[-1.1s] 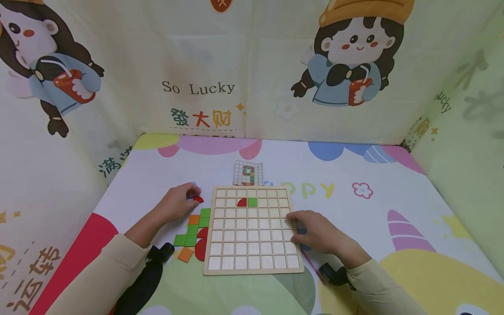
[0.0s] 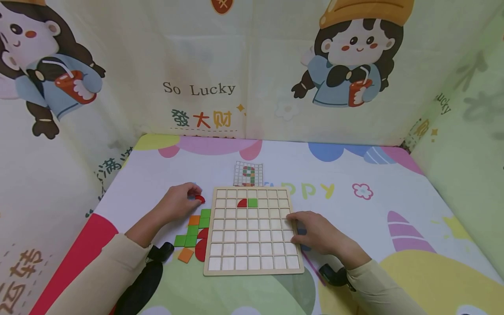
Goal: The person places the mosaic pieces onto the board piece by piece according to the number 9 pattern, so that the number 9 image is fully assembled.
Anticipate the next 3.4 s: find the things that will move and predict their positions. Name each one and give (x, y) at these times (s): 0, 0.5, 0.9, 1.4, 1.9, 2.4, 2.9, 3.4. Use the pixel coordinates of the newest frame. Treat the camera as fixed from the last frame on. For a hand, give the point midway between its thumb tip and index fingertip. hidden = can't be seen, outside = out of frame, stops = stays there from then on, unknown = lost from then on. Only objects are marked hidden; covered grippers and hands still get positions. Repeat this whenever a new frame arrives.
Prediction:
red quarter-circle tile: (200, 199) (210, 196) (224, 195) (238, 196) (248, 197) (255, 199) (261, 200) (263, 201)
left hand: (198, 199) (208, 196) (223, 196) (238, 196) (248, 198) (255, 200) (263, 200) (264, 202)

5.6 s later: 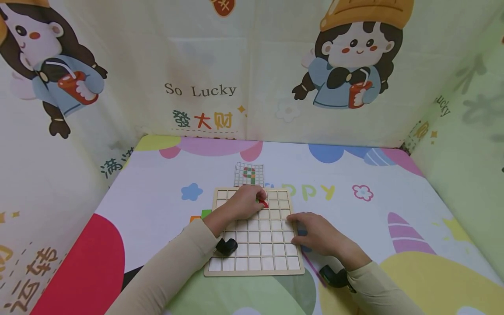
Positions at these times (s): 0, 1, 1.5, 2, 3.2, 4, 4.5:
left hand: (264, 205) (266, 203) (269, 200) (263, 200) (230, 198) (210, 200) (205, 203)

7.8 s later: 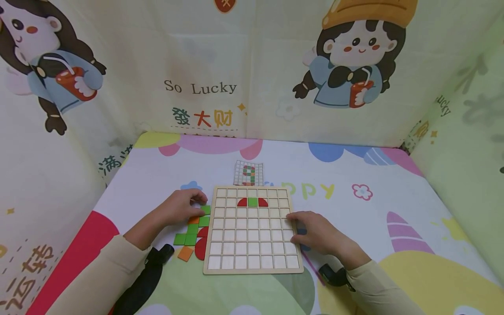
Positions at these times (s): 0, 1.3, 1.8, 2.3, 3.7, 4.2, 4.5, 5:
green square tile: (206, 209) (206, 208) (206, 207) (207, 205) (217, 205) (225, 206) (230, 207) (235, 208)
left hand: (203, 209) (204, 208) (204, 208) (205, 205) (217, 206) (225, 207) (229, 208) (236, 209)

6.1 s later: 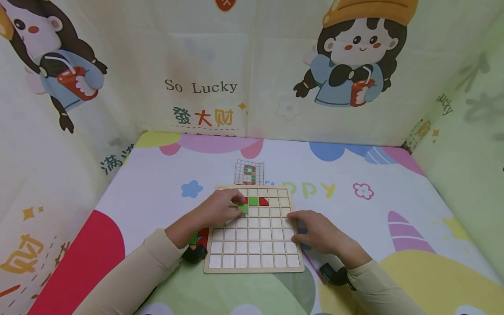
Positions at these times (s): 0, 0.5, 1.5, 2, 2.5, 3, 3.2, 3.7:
left hand: (243, 211) (243, 212) (242, 212) (242, 213) (243, 214) (243, 212) (241, 209) (228, 204)

